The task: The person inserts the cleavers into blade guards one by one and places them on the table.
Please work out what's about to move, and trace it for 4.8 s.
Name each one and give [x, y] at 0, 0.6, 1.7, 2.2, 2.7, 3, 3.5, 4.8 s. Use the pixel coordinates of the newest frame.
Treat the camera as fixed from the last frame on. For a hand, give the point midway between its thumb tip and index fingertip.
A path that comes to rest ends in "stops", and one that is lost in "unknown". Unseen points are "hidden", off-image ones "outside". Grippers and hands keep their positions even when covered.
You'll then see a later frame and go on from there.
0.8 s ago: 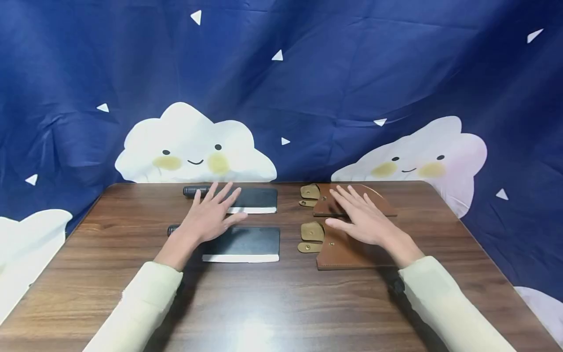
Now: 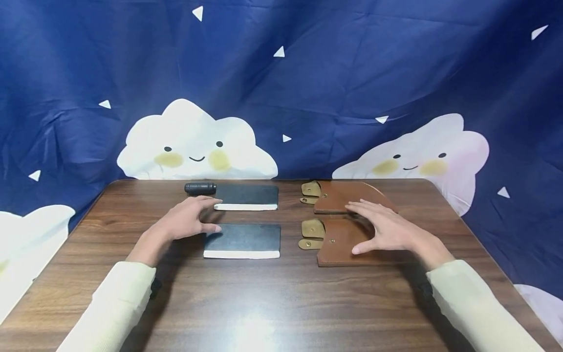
black-handled cleaver: [233, 239] [233, 239] [233, 238] [232, 237] [233, 234] [235, 230] [241, 222] [247, 220]
rectangular brown leather blade guard: [352, 242] [352, 242] [354, 239] [353, 236] [351, 233] [347, 231] [341, 226] [329, 228]
left hand: [227, 214] [213, 220] [205, 229] [204, 226] [204, 219] [205, 216] [209, 210] [218, 206]
right hand: [355, 227] [364, 242] [364, 238] [363, 236] [360, 233] [358, 231] [353, 226] [339, 229]

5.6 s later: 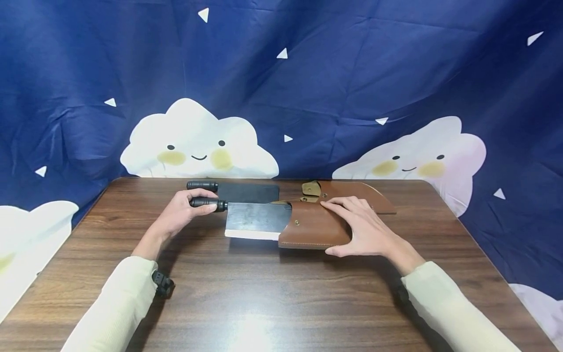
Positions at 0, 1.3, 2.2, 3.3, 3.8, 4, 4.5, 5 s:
black-handled cleaver: [251, 217] [258, 216] [259, 213] [258, 209] [256, 206] [257, 206] [257, 208] [255, 211]
rectangular brown leather blade guard: [320, 226] [310, 227] [302, 225] [294, 225] [291, 224] [291, 224] stops
left hand: [224, 203] [237, 202] [245, 201] [252, 202] [257, 202] [258, 203] [260, 204] [258, 209]
right hand: [330, 227] [321, 226] [313, 226] [304, 226] [300, 225] [300, 226] [300, 226] [298, 230]

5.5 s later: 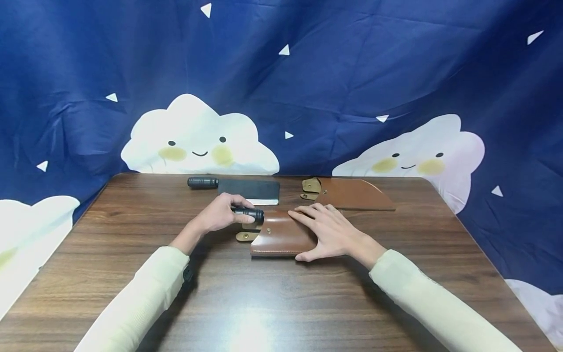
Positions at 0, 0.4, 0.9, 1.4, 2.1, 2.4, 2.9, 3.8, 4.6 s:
left hand: [261, 215] [260, 218] [260, 218] [259, 216] [231, 184] [223, 180] [217, 178] stops
right hand: [299, 234] [297, 236] [297, 237] [299, 233] [330, 197] [337, 193] [341, 189] [346, 194] [347, 191]

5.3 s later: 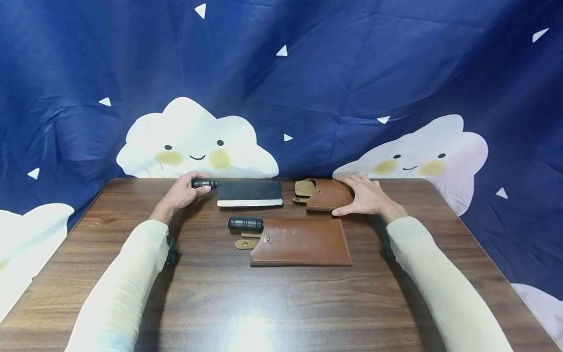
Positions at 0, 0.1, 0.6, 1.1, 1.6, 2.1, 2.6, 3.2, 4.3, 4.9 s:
black-handled cleaver: [243, 192] [244, 191] [246, 191] [251, 188] [255, 190] [259, 191] [263, 191] [269, 192] [276, 192] [279, 191]
curved brown leather blade guard: [336, 196] [335, 196] [332, 196] [329, 195] [328, 195] [324, 195] [321, 195] [319, 197] stops
left hand: [215, 184] [216, 183] [217, 183] [221, 180] [227, 180] [230, 180] [237, 180] [244, 182] [260, 181] [269, 182]
right hand: [341, 195] [341, 195] [338, 194] [332, 195] [330, 194] [327, 194] [324, 194] [322, 196] stops

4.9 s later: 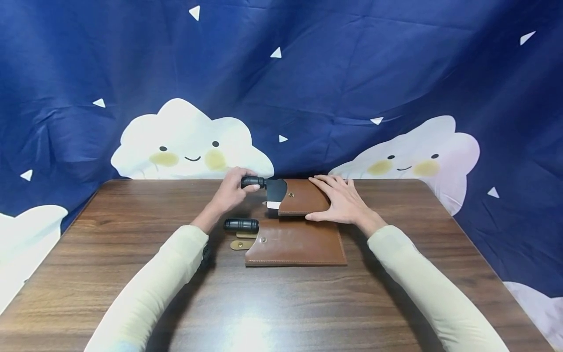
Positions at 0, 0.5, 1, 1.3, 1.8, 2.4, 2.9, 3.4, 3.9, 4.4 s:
black-handled cleaver: [274, 192] [278, 189] [279, 189] [280, 188] [278, 187] [268, 186] [260, 188] [259, 189] stops
curved brown leather blade guard: [310, 198] [310, 196] [310, 197] [310, 196] [308, 196] [297, 194] [288, 195] [288, 196] stops
left hand: [264, 183] [270, 182] [272, 182] [274, 181] [272, 181] [261, 180] [253, 182] [253, 183] stops
right hand: [315, 197] [315, 196] [315, 196] [316, 196] [314, 195] [303, 193] [293, 195] [292, 195] stops

